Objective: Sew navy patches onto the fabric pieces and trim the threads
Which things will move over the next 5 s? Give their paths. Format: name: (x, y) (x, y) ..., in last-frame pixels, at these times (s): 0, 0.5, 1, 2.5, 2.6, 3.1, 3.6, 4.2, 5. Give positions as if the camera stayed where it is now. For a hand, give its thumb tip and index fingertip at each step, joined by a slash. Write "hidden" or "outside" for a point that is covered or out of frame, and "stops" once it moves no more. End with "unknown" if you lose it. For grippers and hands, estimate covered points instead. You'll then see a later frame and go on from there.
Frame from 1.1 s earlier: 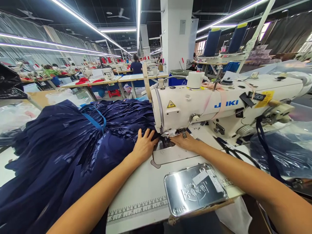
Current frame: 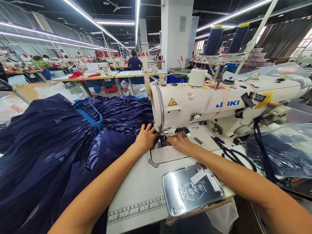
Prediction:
navy patterned fabric piece: (127, 129) (123, 139) (123, 139) hidden hidden hidden hidden hidden hidden
navy patterned fabric piece: hidden hidden (109, 165) (133, 149) (135, 149) (123, 148) (122, 149) (123, 152) (123, 152)
small navy patch: hidden hidden hidden hidden hidden (189, 142) (181, 148) (176, 148) (168, 144)
left hand: (153, 137)/(158, 137) (150, 160)/(155, 152) (116, 185)/(121, 185) (164, 170)/(171, 172) (171, 175)/(167, 184) (163, 151)/(166, 155) (159, 160)/(168, 156) (160, 165)/(169, 161) (165, 164)/(169, 162)
right hand: (168, 138)/(166, 141) (174, 145)/(167, 145) (134, 163)/(131, 150) (222, 139)/(217, 140) (222, 139)/(218, 139) (194, 141)/(191, 144) (185, 145)/(184, 149) (180, 149)/(179, 152) (171, 147)/(171, 149)

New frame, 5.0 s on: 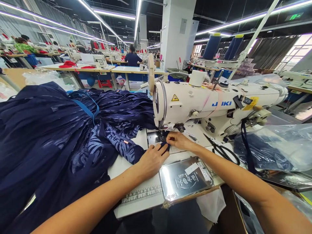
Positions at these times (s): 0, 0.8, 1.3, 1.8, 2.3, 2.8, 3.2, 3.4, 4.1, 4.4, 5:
navy patterned fabric piece: (122, 144) (122, 144) (122, 144) (122, 144) (119, 143) (119, 141) (119, 140) (119, 140) (118, 138) stops
left hand: (162, 157)/(166, 155) (162, 152)/(164, 150) (162, 150)/(164, 148) (161, 147)/(164, 145) (154, 147)/(159, 147) (156, 145)/(162, 141) (154, 149)/(162, 144) (152, 149)/(162, 144) (150, 146)/(160, 141) (150, 142)/(160, 139) (153, 141)/(154, 138)
right hand: (168, 142)/(168, 144) (169, 141)/(164, 140) (170, 140)/(163, 139) (170, 138)/(163, 137) (167, 140)/(164, 139) (168, 142)/(163, 143) (168, 144)/(163, 144) (167, 145)/(163, 145) (165, 146)/(162, 143) (166, 145)/(163, 142) (165, 133)/(162, 135)

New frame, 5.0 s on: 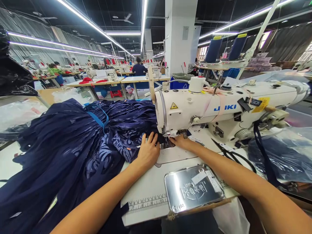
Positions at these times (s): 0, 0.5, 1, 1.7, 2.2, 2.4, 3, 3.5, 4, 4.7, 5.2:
navy patterned fabric piece: (124, 143) (124, 142) (126, 140) (121, 148) (131, 136) (135, 135) (137, 131) (137, 126) hidden hidden hidden
navy patterned fabric piece: hidden hidden hidden hidden (105, 160) (118, 157) (124, 160) (132, 150) (133, 146) (133, 140) (132, 145)
left hand: (159, 147)/(159, 144) (158, 143)/(163, 137) (159, 141)/(163, 136) (139, 168)/(148, 159) (105, 145)/(111, 140) (123, 153)/(120, 145) (144, 167)/(144, 174) (157, 172)/(161, 176) unknown
right hand: (170, 139)/(168, 141) (171, 142)/(171, 141) (171, 140)/(170, 141) (171, 151)/(167, 150) (132, 142)/(133, 131) (136, 134)/(137, 127) (137, 134)/(136, 127) (140, 143)/(139, 134) (204, 134)/(202, 134) (208, 135)/(201, 131) (207, 134)/(199, 131)

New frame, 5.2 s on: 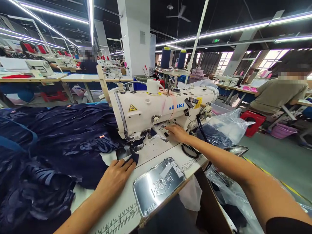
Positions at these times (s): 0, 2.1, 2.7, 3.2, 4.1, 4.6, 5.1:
navy patterned fabric piece: (85, 166) hidden hidden (81, 171) (85, 168) (86, 168) (86, 170)
small navy patch: hidden hidden hidden hidden (150, 159) (146, 157) (135, 155)
right hand: (169, 132)/(163, 131) (210, 171)/(210, 166) unknown

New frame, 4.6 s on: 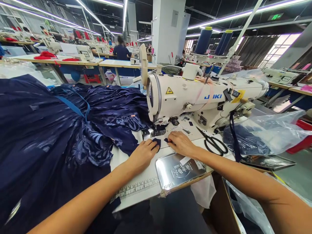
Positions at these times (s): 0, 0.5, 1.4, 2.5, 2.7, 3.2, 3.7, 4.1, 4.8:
navy patterned fabric piece: (119, 136) (119, 138) (116, 138) (120, 132) (120, 131) (120, 132) (118, 133) (117, 132) (113, 133)
small navy patch: (167, 140) (157, 136) (156, 140) (157, 131) stops
left hand: (149, 151)/(158, 148) (150, 154)/(159, 150) (152, 154)/(157, 151) (156, 143)/(159, 141) (156, 142)/(159, 140) (151, 141)/(157, 141) (153, 138)/(156, 137) (151, 139)/(157, 138) (146, 142)/(156, 139)
right hand: (169, 142)/(169, 143) (160, 138)/(161, 141) (160, 144)/(159, 145) (165, 133)/(158, 132) (165, 132)/(158, 132) (163, 134)/(158, 133) (162, 136)/(157, 138) stops

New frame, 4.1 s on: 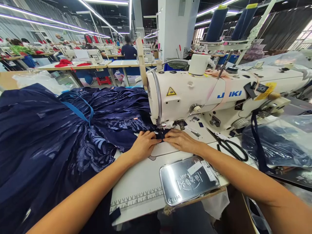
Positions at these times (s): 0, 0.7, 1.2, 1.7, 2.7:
navy patterned fabric piece: (119, 136) (115, 137) (116, 136) (114, 132) (113, 130)
left hand: (155, 143)/(162, 141) (150, 146)/(161, 142) (150, 145)/(161, 141) (149, 141)/(160, 137) (147, 134)/(155, 129)
right hand: (167, 142)/(162, 142) (167, 142)/(164, 144) (166, 140)/(163, 142) (165, 141)/(161, 137) (168, 130)/(169, 133)

